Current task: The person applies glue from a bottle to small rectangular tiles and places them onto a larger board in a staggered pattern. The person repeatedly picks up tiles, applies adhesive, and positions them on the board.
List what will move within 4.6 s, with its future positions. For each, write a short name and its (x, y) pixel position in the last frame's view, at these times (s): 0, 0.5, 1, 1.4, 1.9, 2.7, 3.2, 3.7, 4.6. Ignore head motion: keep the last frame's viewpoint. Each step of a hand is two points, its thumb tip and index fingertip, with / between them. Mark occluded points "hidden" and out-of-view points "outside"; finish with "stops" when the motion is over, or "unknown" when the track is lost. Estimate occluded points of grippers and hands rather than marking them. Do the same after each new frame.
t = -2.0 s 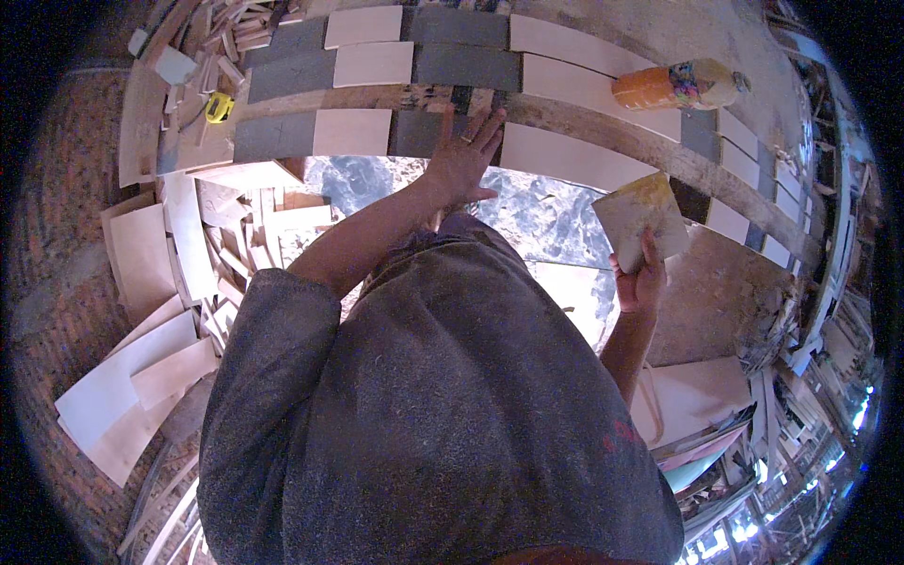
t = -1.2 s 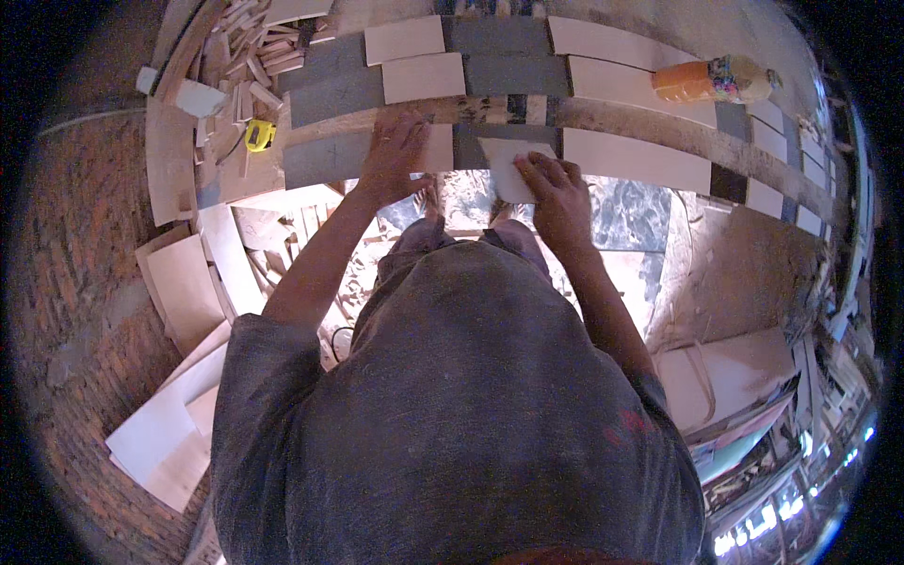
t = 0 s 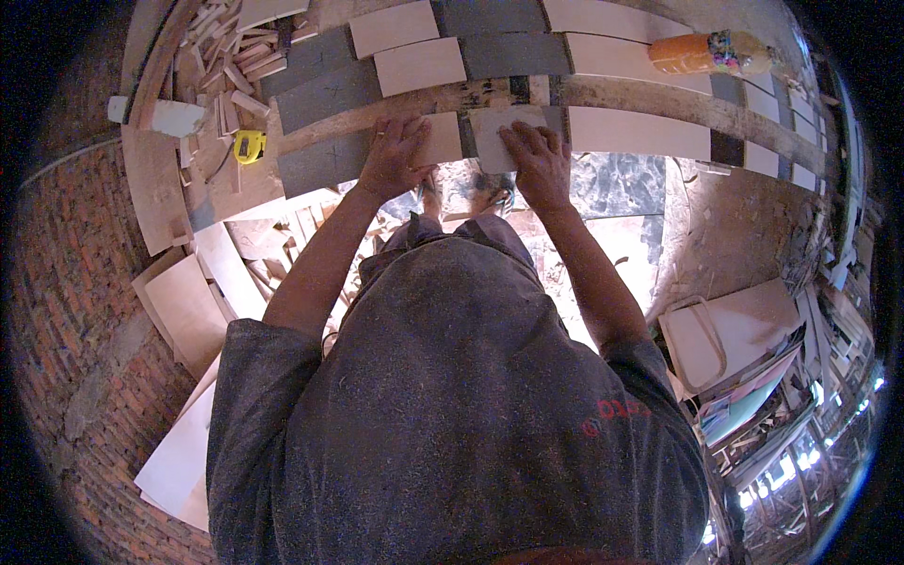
flat square glue spreader: (507, 138) (508, 171) (504, 142) (499, 135) (501, 140) (498, 177) (589, 147) (574, 132) (535, 143)
right hand: (524, 156)/(504, 132) (527, 186)/(511, 167) (524, 158)/(505, 136) (517, 153)/(496, 128) (515, 159)/(496, 133) (520, 189)/(507, 177) (592, 152)/(594, 157) (577, 150)/(580, 152) (541, 175)/(538, 145)

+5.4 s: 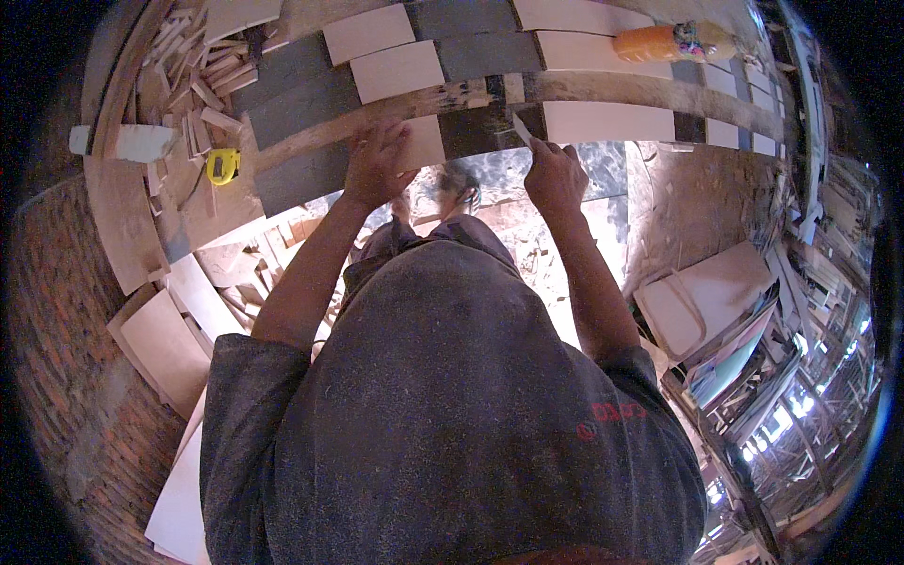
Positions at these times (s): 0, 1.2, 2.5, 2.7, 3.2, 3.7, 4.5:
flat square glue spreader: (524, 133) (543, 123) (509, 121) (499, 124) (506, 140) (506, 167) (498, 151)
right hand: (539, 160)/(531, 145) (547, 143)/(549, 140) (520, 150)/(516, 141) (514, 152)/(508, 141) (529, 163)/(509, 136) (529, 185)/(509, 165) (517, 164)/(501, 151)

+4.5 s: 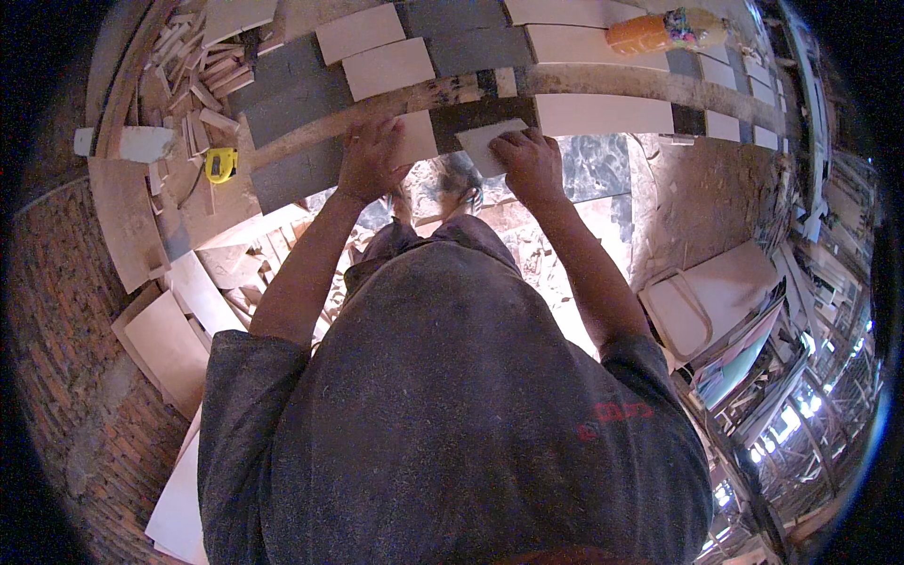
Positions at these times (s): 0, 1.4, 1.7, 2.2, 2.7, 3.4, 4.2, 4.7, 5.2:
flat square glue spreader: (493, 147) (502, 126) (504, 138) (509, 163) (476, 137) (469, 129) (510, 185) (621, 247) (691, 220)
left hand: (407, 165)/(400, 128) (401, 168)/(398, 125) (400, 168)/(396, 126) (407, 166)/(400, 124) (408, 165)/(399, 126) (407, 168)/(401, 127) (402, 167)/(393, 125) (406, 157)/(388, 116) (575, 124)/(571, 99)
right hand: (512, 159)/(495, 147) (516, 145)/(498, 121) (521, 155)/(503, 134) (529, 176)/(513, 162) (496, 156)/(475, 131) (490, 146)/(468, 126) (536, 205)/(525, 191) (620, 248)/(618, 240) (686, 233)/(687, 219)

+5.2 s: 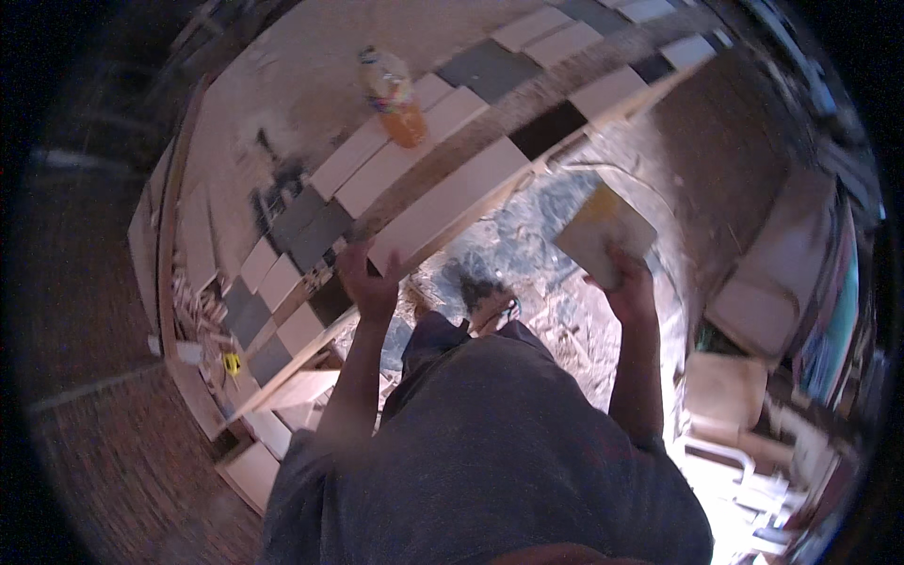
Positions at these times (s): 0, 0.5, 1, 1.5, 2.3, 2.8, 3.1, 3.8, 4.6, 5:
flat square glue spreader: (605, 234) (682, 255) (724, 256) (764, 151) (766, 96) (719, 24) (705, 17) (703, 25) outside outside
plastic bottle of orange glue: (393, 97) (391, 95) (437, 69) (598, 24) outside (639, 6) stops
left hand: (393, 253)/(367, 241) (414, 101)/(372, 103) (427, 77)/(389, 77) (571, 33)/(551, 31) (631, 16)/(610, 4) (617, 34)/(592, 28) (653, 62)/(652, 66) outside outside (680, 1)/outside
right hand: (601, 257)/(605, 236) (681, 263)/(681, 256) (731, 262)/(728, 263) (770, 154)/(765, 154) (769, 98)/(766, 98) (729, 29)/(720, 26) (715, 21)/(704, 19) (710, 26)/(704, 27) outside/(687, 0) (696, 1)/(691, 3)

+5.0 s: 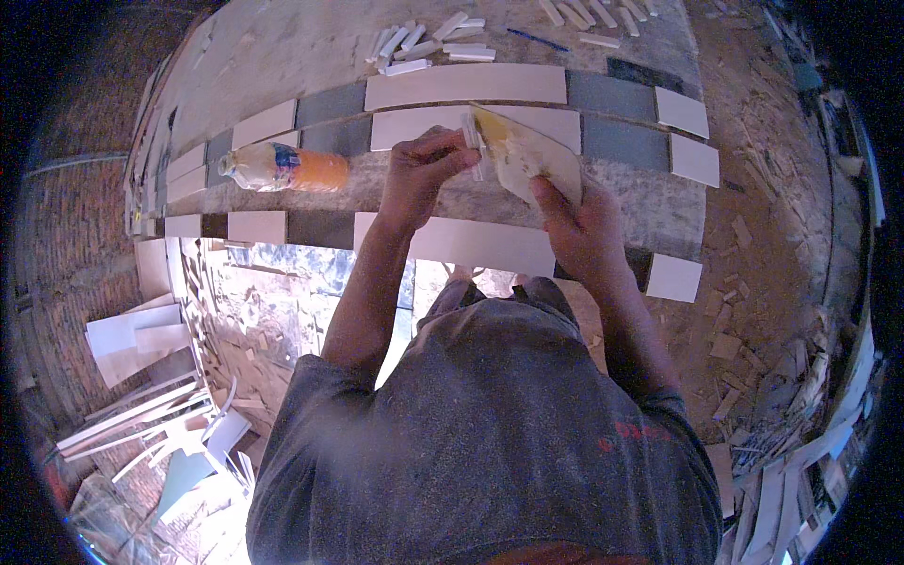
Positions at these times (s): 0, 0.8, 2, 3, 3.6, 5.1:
flat square glue spreader: (525, 155) (520, 161) (621, 160) (563, 191) (521, 199) (619, 172)
small narrow wood block: (472, 145) (473, 152) (458, 154) (477, 183) (484, 168) (497, 125)
left hand: (473, 158)/(474, 143) (468, 159)/(475, 147) (443, 151)/(455, 141) (461, 176)/(478, 169) (469, 170)/(486, 166) (365, 181)/(349, 201)
right hand: (538, 183)/(536, 179) (531, 185)/(531, 179) (619, 191)/(615, 173) (595, 213)/(555, 187) (566, 225)/(523, 200) (627, 186)/(627, 168)

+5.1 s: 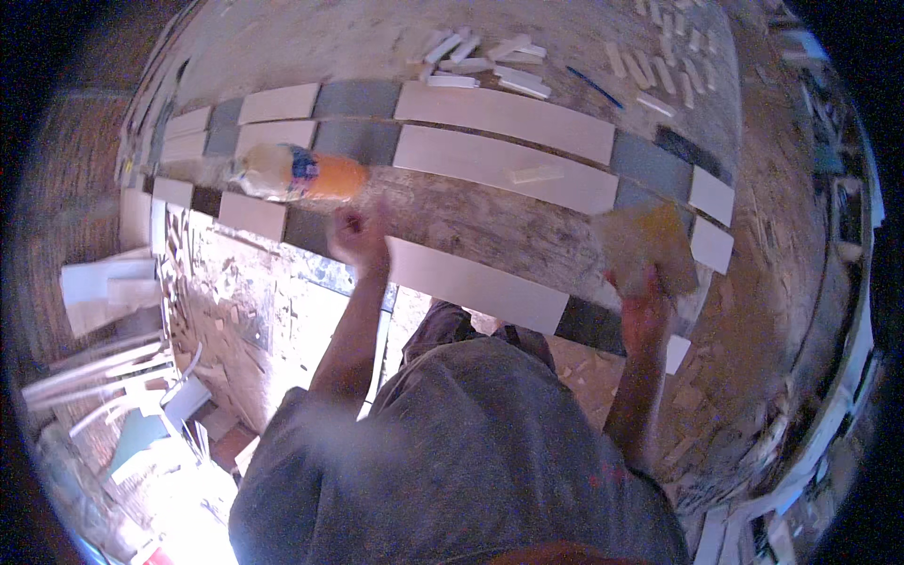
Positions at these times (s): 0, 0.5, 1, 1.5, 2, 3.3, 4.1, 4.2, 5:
flat square glue spreader: (644, 250) (575, 206) (615, 214) (624, 231) (598, 226) (540, 242) (528, 244) (529, 244) (549, 246)
plastic bottle of orange glue: (299, 174) (298, 180) (310, 147) (353, 176) (418, 150) (364, 201) (354, 207) (354, 208) (340, 186)
left hand: (381, 198)/(360, 215) (321, 180)/(268, 174) (346, 144)/(301, 126) (395, 180)/(349, 113) (414, 189)/(405, 95) (374, 197)/(393, 120) (367, 192)/(391, 127) (367, 193)/(391, 127) (363, 189)/(329, 124)
right hand: (649, 268)/(651, 246) (602, 226)/(589, 201) (636, 236)/(628, 194) (640, 250)/(633, 216) (582, 267)/(593, 233) (544, 267)/(546, 223) (528, 269)/(531, 234) (528, 268)/(531, 235) (547, 264)/(550, 230)

